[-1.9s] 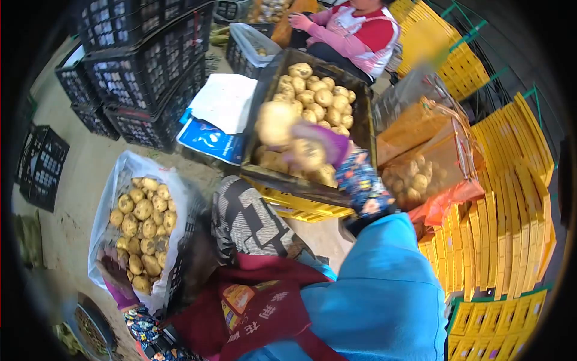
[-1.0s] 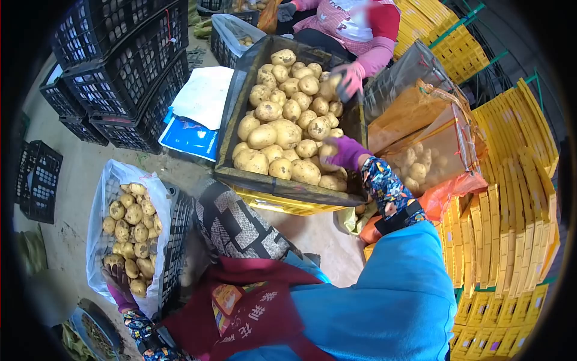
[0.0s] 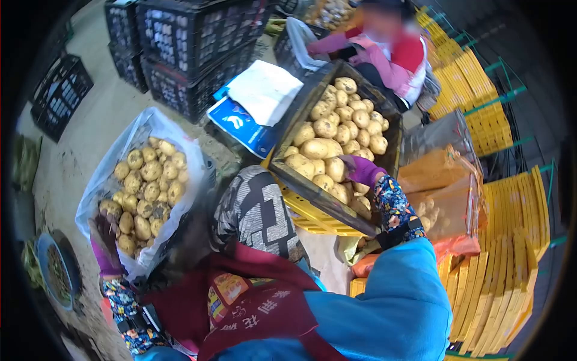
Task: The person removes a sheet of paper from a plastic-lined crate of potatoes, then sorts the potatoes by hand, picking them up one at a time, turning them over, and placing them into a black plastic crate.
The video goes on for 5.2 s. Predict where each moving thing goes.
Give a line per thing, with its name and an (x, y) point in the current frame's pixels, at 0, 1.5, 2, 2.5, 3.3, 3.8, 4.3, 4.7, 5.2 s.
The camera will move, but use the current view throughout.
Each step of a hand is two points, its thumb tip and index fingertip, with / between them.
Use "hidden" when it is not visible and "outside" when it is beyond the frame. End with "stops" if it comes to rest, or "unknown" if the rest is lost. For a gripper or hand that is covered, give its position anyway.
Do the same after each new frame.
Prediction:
oval tan potato: hidden (86, 225) (80, 226) (102, 220) (100, 240) (109, 234) (111, 239) (112, 229) (126, 203)
round speckled yellow potato: hidden hidden (132, 159) (84, 206) (78, 210) (85, 211) (93, 207) (127, 168) (378, 167)
left hand: (91, 217)/(101, 206) (82, 220)/(83, 212) (67, 220)/(78, 212) (111, 211)/(86, 194) (79, 222)/(92, 209) (96, 216)/(102, 205) (86, 214)/(111, 205) (96, 210)/(113, 202) (116, 196)/(120, 181)
right hand: (345, 175)/(338, 159) (91, 190)/(95, 192) (132, 165)/(143, 147) (91, 195)/(99, 195) (93, 189)/(93, 178) (93, 206)/(90, 189) (103, 187)/(101, 177) (124, 158)/(128, 150) (378, 160)/(382, 155)

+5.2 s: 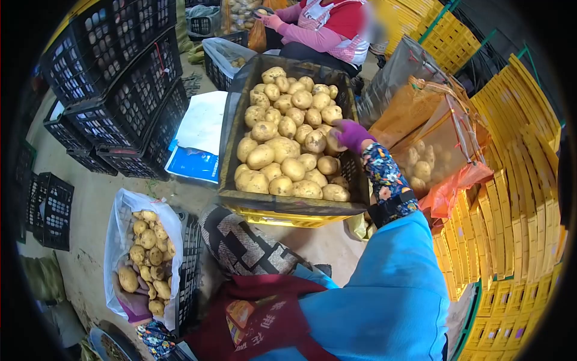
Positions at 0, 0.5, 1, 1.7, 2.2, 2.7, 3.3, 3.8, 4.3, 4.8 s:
oval tan potato: (128, 279) (283, 174) (297, 155) hidden hidden hidden hidden hidden hidden hidden
oval golden potato: hidden hidden hidden (156, 261) (125, 282) (117, 291) (119, 299) (109, 312) (127, 301) (130, 303)
yellow potato with dark patches: hidden hidden hidden hidden hidden hidden (118, 255) (132, 256) (113, 276) (116, 277)
left hand: (117, 277)/(117, 264) (257, 179)/(262, 166) (99, 282)/(104, 267) (95, 320)/(97, 308) (124, 291)/(113, 278) (108, 298)/(116, 289) (108, 302)/(113, 289) (102, 311)/(103, 303) (114, 293)/(111, 280) (117, 293)/(103, 281)
right hand: (332, 133)/(335, 125) (283, 186)/(272, 154) (289, 160)/(282, 140) (155, 269)/(152, 254) (119, 275)/(129, 269) (118, 291)/(109, 280) (120, 259)/(121, 253) (132, 261)/(129, 250) (104, 262)/(115, 262) (115, 260)/(114, 251)

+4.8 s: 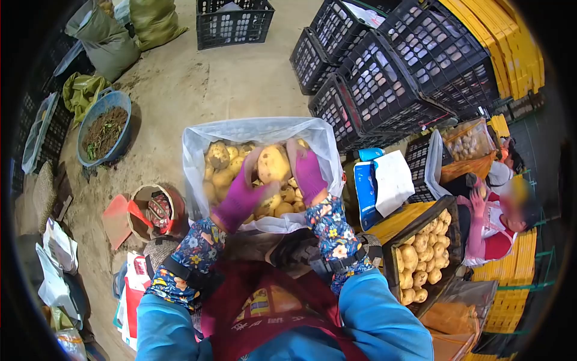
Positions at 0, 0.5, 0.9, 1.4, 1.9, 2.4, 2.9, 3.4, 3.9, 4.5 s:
oval golden potato: (266, 203) (259, 203) (262, 202) (260, 202) (251, 183) (425, 239) (437, 243) (432, 242) (444, 217) hidden
yellow potato with dark patches: (273, 164) (273, 164) (276, 161) (305, 181) (440, 275) (431, 283) (431, 283) (431, 283) hidden hidden
left hand: (277, 184)/(265, 149) (271, 178)/(270, 151) (271, 174)/(277, 151) (258, 163)/(274, 169) (256, 180)/(253, 155) (431, 228)/(428, 226) (344, 181)/(341, 172) (197, 163)/(205, 157) (223, 157)/(230, 151) (192, 139)/(206, 134)
right hand: (282, 152)/(286, 145) (291, 147)/(286, 144) (287, 148)/(285, 139) (308, 186)/(309, 159) (446, 273)/(448, 269) (439, 259)/(445, 239) (428, 243)/(436, 236) (427, 244)/(437, 238) (440, 216)/(449, 210) (281, 182)/(279, 169)

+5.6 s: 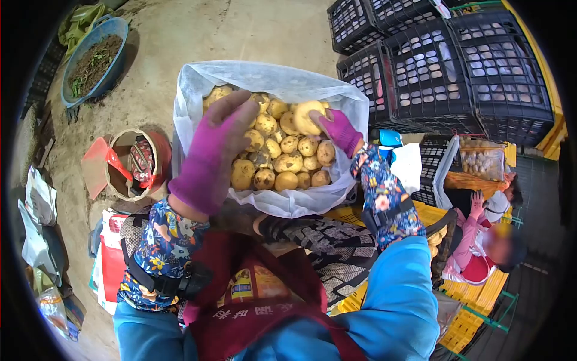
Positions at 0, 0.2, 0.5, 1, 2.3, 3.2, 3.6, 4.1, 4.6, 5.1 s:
large smooth oblong potato: (309, 117) (265, 142) (250, 140) (249, 146) (278, 213) (277, 199) (274, 209) (258, 201) (265, 204) (244, 163)
round mud-stained potato: hidden hidden hidden (310, 131) (300, 148) (301, 134) (299, 152) (282, 154) (277, 154) (432, 263)
left hand: (248, 104)/(250, 98) (265, 139)/(270, 118) (240, 116)/(258, 108) (245, 109)/(251, 91) (302, 182)/(314, 144) (283, 149)/(299, 151) (299, 183)/(302, 153) (281, 179)/(277, 133) (280, 175)/(282, 138) (253, 157)/(262, 131)
right hand: (310, 121)/(311, 115) (298, 117)/(291, 124) (320, 166)/(324, 143) (296, 149)/(307, 132) (318, 121)/(312, 114) (292, 142)/(312, 106) (315, 123)/(311, 110) (280, 172)/(279, 129) (290, 139)/(287, 129) (421, 277)/(440, 249)

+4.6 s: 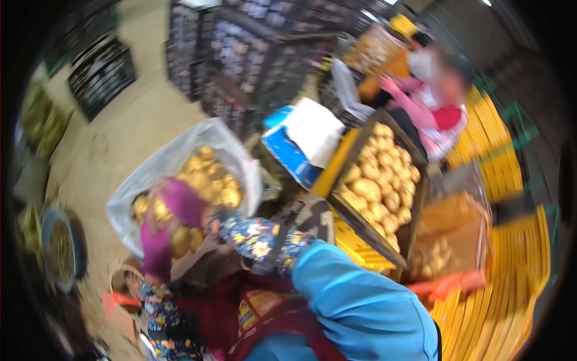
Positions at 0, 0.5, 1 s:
large smooth oblong potato: (183, 241) (161, 230) (167, 199)
round mud-stained potato: (162, 209) (325, 168) (435, 196)
left hand: (173, 218)/(159, 199) (159, 222)/(156, 205) (159, 194)/(170, 183)
right hand: (158, 196)/(156, 192) (322, 188)/(320, 152) (434, 198)/(437, 187)

